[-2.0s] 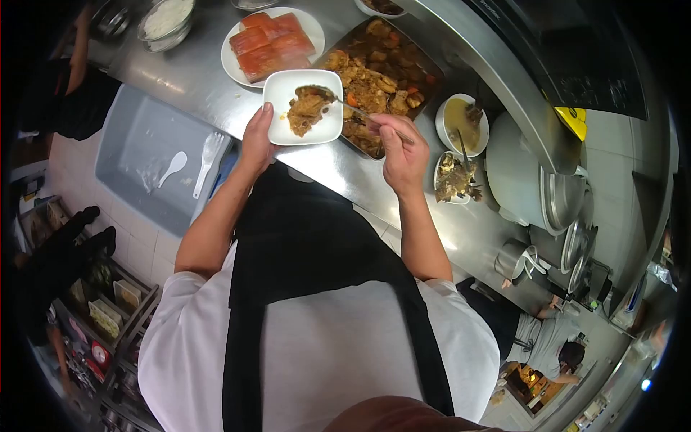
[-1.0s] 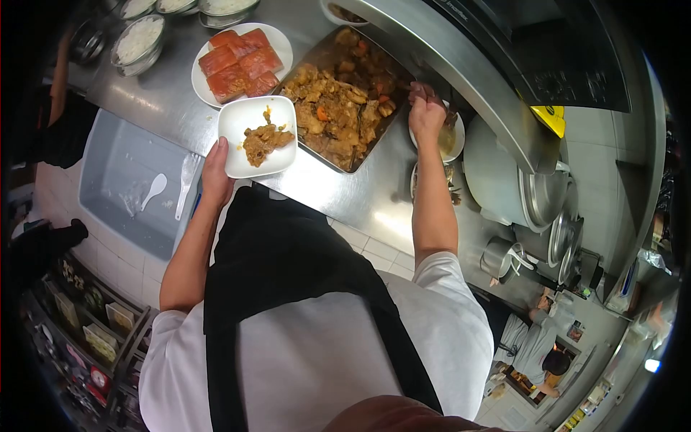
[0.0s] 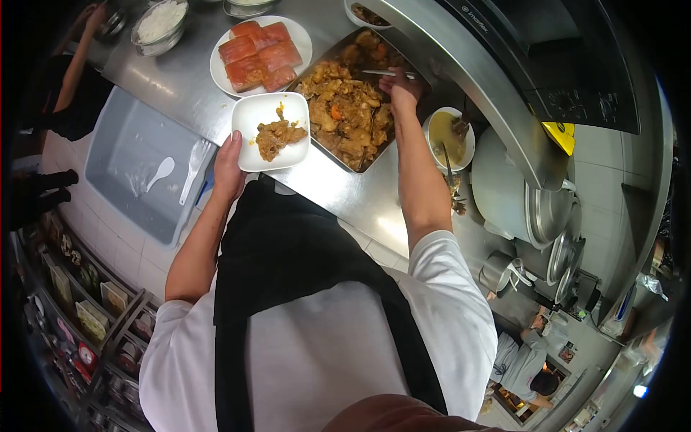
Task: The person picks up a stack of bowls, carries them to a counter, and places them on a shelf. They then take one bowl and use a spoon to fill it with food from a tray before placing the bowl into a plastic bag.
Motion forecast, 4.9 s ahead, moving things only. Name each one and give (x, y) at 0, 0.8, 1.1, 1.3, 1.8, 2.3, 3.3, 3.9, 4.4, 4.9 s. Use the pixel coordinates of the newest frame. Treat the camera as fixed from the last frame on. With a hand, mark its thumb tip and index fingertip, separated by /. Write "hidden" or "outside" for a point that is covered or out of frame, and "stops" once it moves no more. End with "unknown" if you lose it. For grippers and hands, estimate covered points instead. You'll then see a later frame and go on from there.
white square bowl: (271, 131) (286, 115) (299, 115) (297, 122) (287, 123) (282, 121) (272, 130) (270, 130) (266, 132) (263, 134)
metal serving spoon: (376, 72) (390, 81) (350, 106) (356, 110) (345, 127) (332, 140) (421, 92) (413, 84) (410, 89) (382, 88)
left hand: (236, 132)/(250, 127) (254, 113)/(267, 110) (264, 108)/(279, 107) (261, 114)/(277, 113) (249, 116)/(268, 117) (244, 116)/(265, 112) (233, 129)/(256, 125) (232, 127)/(252, 123) (228, 130)/(246, 126) (227, 131)/(246, 126)
right hand: (397, 67)/(389, 70) (427, 89)/(415, 86) (391, 106)/(376, 104) (383, 124)/(376, 116) (383, 136)/(371, 132) (362, 153)/(356, 147) (440, 95)/(436, 91) (429, 92)/(427, 89) (420, 89)/(418, 91) (402, 85)/(395, 85)

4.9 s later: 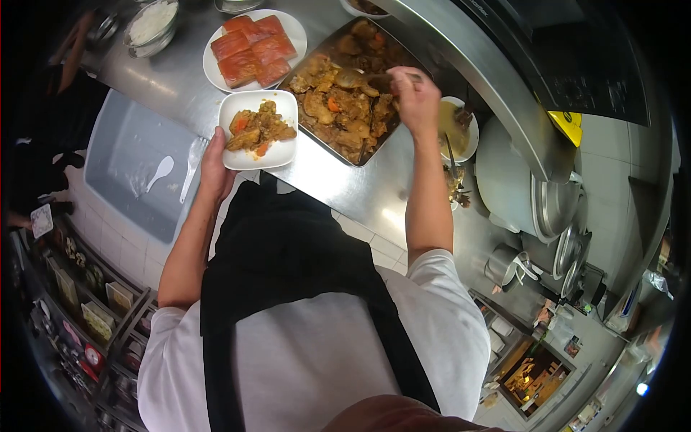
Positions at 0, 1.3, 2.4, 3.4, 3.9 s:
metal serving spoon: (378, 78) (403, 73) (381, 61) (376, 59) (393, 66)
right hand: (399, 73)/(392, 74) (420, 68)/(417, 69) (392, 57)/(392, 53) (413, 52)/(402, 55) (426, 61)/(420, 65)

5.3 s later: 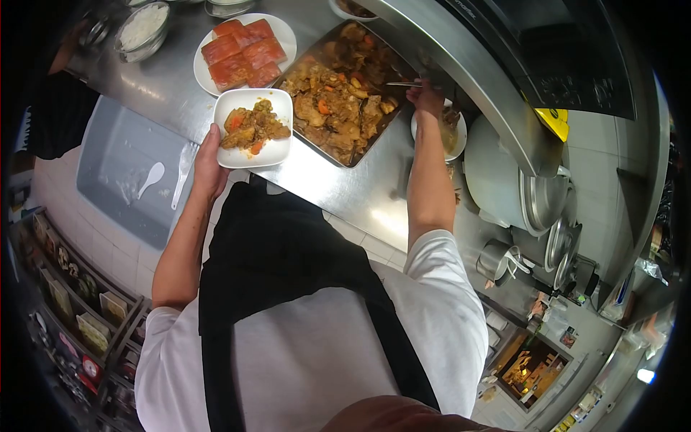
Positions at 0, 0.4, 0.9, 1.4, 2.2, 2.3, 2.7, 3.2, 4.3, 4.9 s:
white square bowl: (253, 127) (257, 124) (253, 126) (249, 125) (251, 122) (251, 122) (252, 121) (251, 123) (218, 126) (222, 125)
metal serving spoon: (397, 83) (399, 75) (378, 76) (386, 76) (304, 110) (301, 115) (312, 120) (362, 100) (314, 119) (314, 120)
left hand: (213, 125)/(232, 119) (217, 120)/(235, 115) (213, 122)/(233, 117) (212, 122)/(230, 115) (207, 119)/(233, 114) (207, 120)/(234, 115) (209, 119)/(237, 110) (206, 122)/(233, 112) (178, 125)/(203, 116) (184, 118)/(209, 111)
right hand: (425, 78)/(416, 81) (431, 78)/(423, 77) (408, 70)/(397, 72) (421, 76)/(413, 78) (338, 126)/(332, 117) (336, 125)/(329, 119) (364, 125)/(349, 120) (416, 120)/(398, 111) (314, 120)/(315, 118) (316, 116)/(320, 118)

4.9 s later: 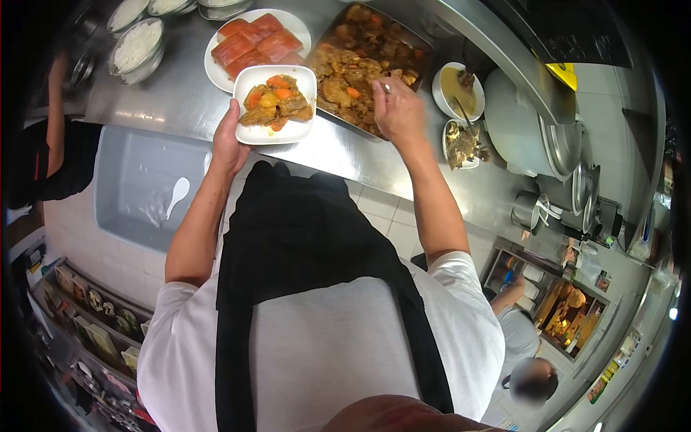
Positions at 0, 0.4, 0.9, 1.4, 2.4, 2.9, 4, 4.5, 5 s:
white square bowl: (274, 105) (275, 103) (284, 98) (286, 100) (441, 245) (494, 296) (477, 335) (484, 351) (481, 369)
metal serving spoon: (376, 87) (387, 89) (353, 94) (420, 83) hidden hidden hidden hidden hidden
left hand: (233, 102)/(256, 94) (234, 100)/(256, 94) (243, 91)/(266, 88) (244, 93)/(268, 86) (438, 230)/(440, 228) (503, 281)/(497, 282) (597, 296)/(595, 296) (538, 346)/(536, 347) (566, 333)/(566, 333)
right hand: (379, 83)/(379, 85) (422, 84)/(411, 87) (401, 105)/(388, 98) (458, 110)/(444, 102) (456, 286)/(453, 262) (483, 313)/(489, 301) (476, 339)/(474, 334) (485, 349)/(481, 349) (481, 369)/(478, 368)

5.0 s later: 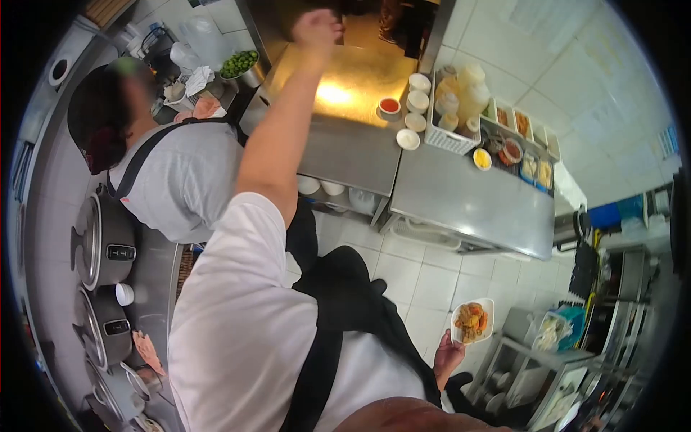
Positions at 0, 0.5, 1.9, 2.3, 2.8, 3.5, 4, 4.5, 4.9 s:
white square bowl: (472, 321) (490, 295) (513, 304) (532, 322) (581, 328) (622, 277) (635, 257) (645, 223) (654, 205)
clear plastic bag: (203, 45) (213, 40) (494, 235) (522, 281) (575, 316) (615, 268) (625, 260) (631, 225) (642, 191)
left hand: (330, 15)/(330, 12) (207, 17)/(201, 27) (512, 284)/(505, 294) (524, 303)/(523, 299) (591, 294)/(591, 295) (633, 261)/(623, 262) (634, 249)/(632, 250) (641, 222)/(637, 219) (648, 177)/(647, 176)
right hand: (455, 341)/(463, 329) (472, 311)/(475, 300) (503, 322)/(512, 312) (525, 337)/(529, 329) (575, 337)/(576, 334) (623, 288)/(621, 282) (636, 263)/(635, 260) (648, 229)/(646, 226) (656, 209)/(654, 207)

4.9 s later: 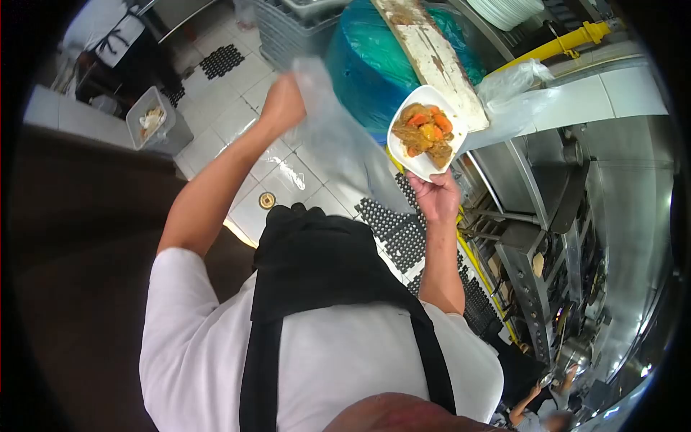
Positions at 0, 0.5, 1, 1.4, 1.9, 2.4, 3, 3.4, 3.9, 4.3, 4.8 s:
white square bowl: (426, 133) (463, 37) (417, 32) (397, 18) (417, 13) (419, 20) (412, 19) (412, 19) (413, 18) (415, 13) outside
clear plastic bag: (340, 140) outside (432, 3) outside outside outside (411, 19) (414, 33) (419, 13) (421, 4) outside
left hand: (314, 88)/(312, 86) outside (427, 7)/(424, 9) (413, 1)/(420, 6) outside (384, 28)/(389, 29) (398, 1)/outside (398, 9)/(395, 9) (399, 8)/(399, 11) outside/(405, 5) outside
right hand: (435, 174)/(428, 147) (479, 62)/(471, 46) (424, 42)/(421, 41) (401, 23)/(404, 24) (411, 20)/(419, 19) (413, 23)/(414, 26) (440, 41)/(446, 49) (438, 56)/(436, 57) (414, 17)/(439, 23) (420, 19)/(428, 18) (404, 2)/(410, 1)

